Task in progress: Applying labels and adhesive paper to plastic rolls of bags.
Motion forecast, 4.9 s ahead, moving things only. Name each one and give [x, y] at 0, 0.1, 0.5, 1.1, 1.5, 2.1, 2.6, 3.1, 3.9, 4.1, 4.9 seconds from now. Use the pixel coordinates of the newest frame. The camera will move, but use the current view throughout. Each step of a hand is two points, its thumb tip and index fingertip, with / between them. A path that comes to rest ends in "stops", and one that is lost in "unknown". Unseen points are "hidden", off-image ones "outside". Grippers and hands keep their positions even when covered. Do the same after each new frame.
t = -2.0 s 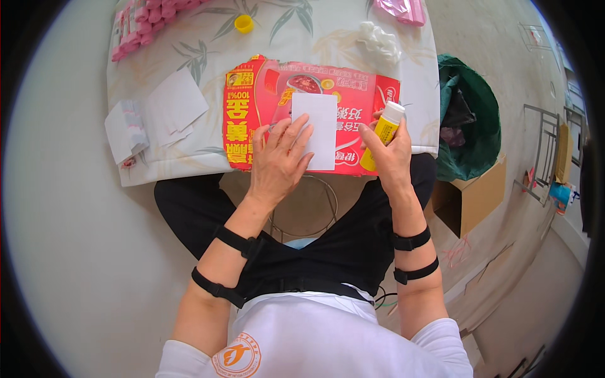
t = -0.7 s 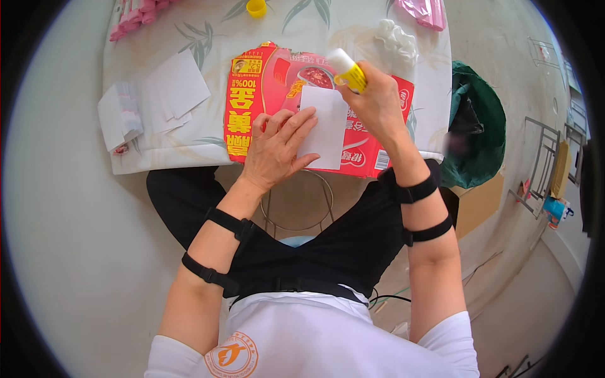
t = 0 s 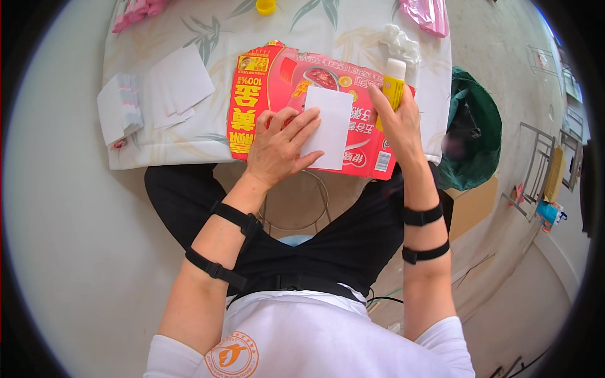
yellow glue stick: [391, 92] [386, 112] [369, 105] [351, 123] [354, 96] [385, 141] [373, 149] [385, 142] [316, 118] [315, 94] [347, 111]
right hand: [367, 94]/[375, 91] [376, 108]/[378, 106] [351, 112]/[371, 90] [340, 125]/[358, 114] [338, 105]/[355, 88] [368, 140]/[391, 128] [358, 151]/[379, 138] [384, 138]/[383, 130] [317, 121]/[321, 108] [313, 99]/[318, 86] [342, 117]/[351, 106]

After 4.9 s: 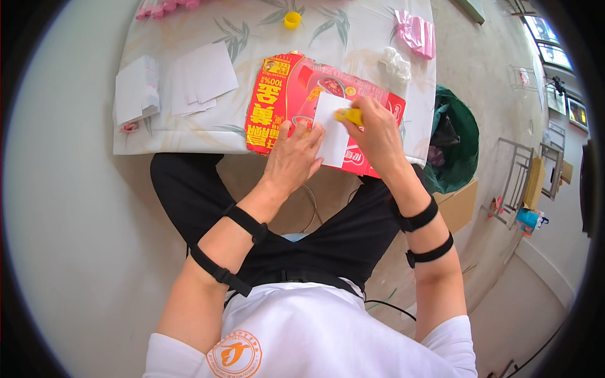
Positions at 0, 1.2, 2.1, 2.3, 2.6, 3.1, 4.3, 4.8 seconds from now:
yellow glue stick: [351, 115] [339, 101] [360, 103] [379, 118] [374, 132] [373, 128] [350, 194] [328, 119]
right hand: [347, 121]/[355, 111] [341, 107]/[349, 96] [355, 107]/[364, 97] [377, 120]/[388, 112] [372, 134]/[384, 128] [367, 131]/[380, 125] [351, 195]/[361, 182] [324, 119]/[334, 109]

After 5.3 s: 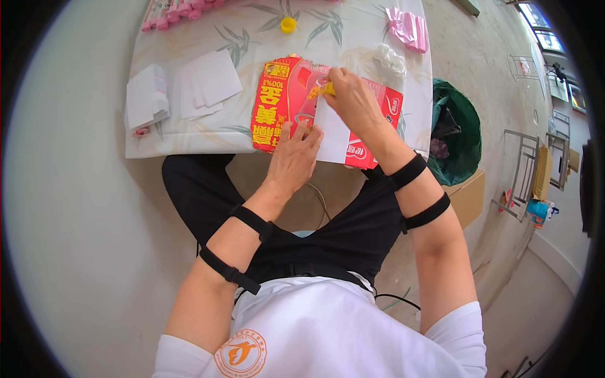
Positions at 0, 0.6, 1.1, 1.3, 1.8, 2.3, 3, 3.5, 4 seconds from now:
yellow glue stick: [328, 89] [358, 107] [363, 106] [345, 103] [358, 102] [379, 113] [367, 93] [233, 35] [234, 39]
left hand: [311, 154]/[319, 133] [313, 154]/[319, 133] [313, 154]/[319, 134] [312, 153]/[317, 133] [316, 155]/[320, 135] [315, 150]/[318, 132] [329, 118]/[326, 102] [256, 39]/[245, 34] [247, 46]/[235, 33]
right hand: [326, 93]/[333, 82] [352, 114]/[359, 104] [360, 109]/[367, 99] [345, 100]/[353, 90] [354, 102]/[360, 95] [382, 118]/[386, 105] [363, 110]/[367, 98] [361, 89]/[366, 74] [390, 82]/[390, 78]

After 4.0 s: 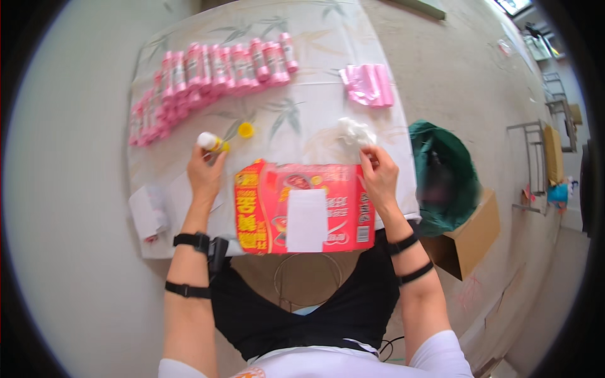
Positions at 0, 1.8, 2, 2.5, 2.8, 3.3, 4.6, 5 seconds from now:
pink roll of plastic bags: [370, 85] [284, 307] [286, 316] [281, 312] [300, 296] [308, 301] stops
crumpled white plastic: [356, 133] [365, 117] stops
left hand: [224, 153]/[210, 141] [285, 323]/[277, 297] [289, 333]/[279, 305] [283, 328]/[278, 310] [308, 306]/[304, 292] [323, 307]/[316, 297] [320, 317]/[315, 302] [311, 312]/[306, 297]
right hand: [363, 155]/[363, 151] [327, 325]/[329, 320] [326, 340]/[334, 335] [433, 292]/[424, 274] [330, 303]/[323, 288] [329, 301]/[329, 287] [336, 324]/[336, 316] [335, 324]/[337, 317]

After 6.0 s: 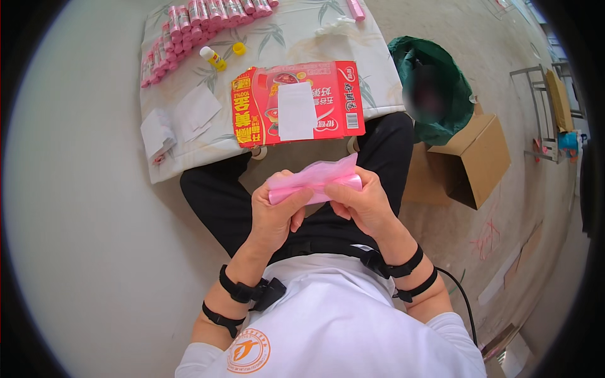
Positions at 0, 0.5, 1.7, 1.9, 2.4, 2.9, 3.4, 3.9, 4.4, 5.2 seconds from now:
pink roll of plastic bags: [315, 188] [318, 194] [302, 166] [296, 149] [298, 126] [299, 126] [301, 126] [301, 126] [302, 127] [302, 122]
left hand: [309, 192]/[304, 187] [297, 189]/[299, 182] [289, 167]/[285, 157] [285, 151]/[281, 135] [288, 129]/[286, 117] [289, 130]/[290, 122] stops
right hand: [329, 189]/[327, 179] [334, 207]/[335, 185] [322, 161]/[322, 155] [319, 150]/[317, 143] [315, 130]/[315, 120] [323, 129]/[327, 120] [329, 130]/[325, 134] [322, 139]/[319, 140] [318, 134]/[316, 135] [319, 125]/[323, 124]

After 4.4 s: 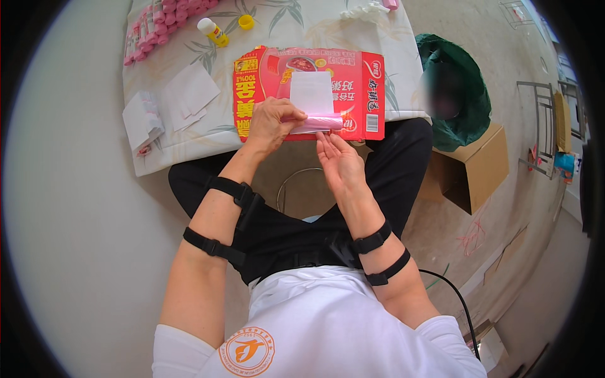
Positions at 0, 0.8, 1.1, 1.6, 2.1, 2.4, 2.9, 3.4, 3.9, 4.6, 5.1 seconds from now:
pink roll of plastic bags: [315, 122] [316, 117] [313, 115] [308, 112] [306, 111] [304, 109] [301, 113] [282, 100] [242, 126] [211, 173] [198, 228]
white paper label: [312, 102] [310, 102] [308, 103] [307, 102] [309, 100] [305, 100] [306, 97] [296, 86] [269, 106] [226, 136] [206, 202]
left hand: [302, 124]/[303, 117] [301, 127]/[302, 119] [301, 124]/[301, 116] [303, 112]/[299, 109] [303, 109]/[298, 109] [294, 105]/[286, 100] [298, 124]/[301, 114] [285, 100]/[288, 95] [254, 111]/[262, 114] [234, 173]/[231, 139] [245, 248]/[205, 173]
right hand: [334, 133]/[329, 131] [337, 123]/[338, 121] [322, 126]/[324, 92] [320, 106]/[320, 106] [320, 126]/[314, 109] [317, 124]/[311, 107] [316, 122]/[312, 110] [304, 123]/[302, 99] [279, 160]/[279, 130] [254, 177]/[237, 149] [245, 236]/[224, 206]

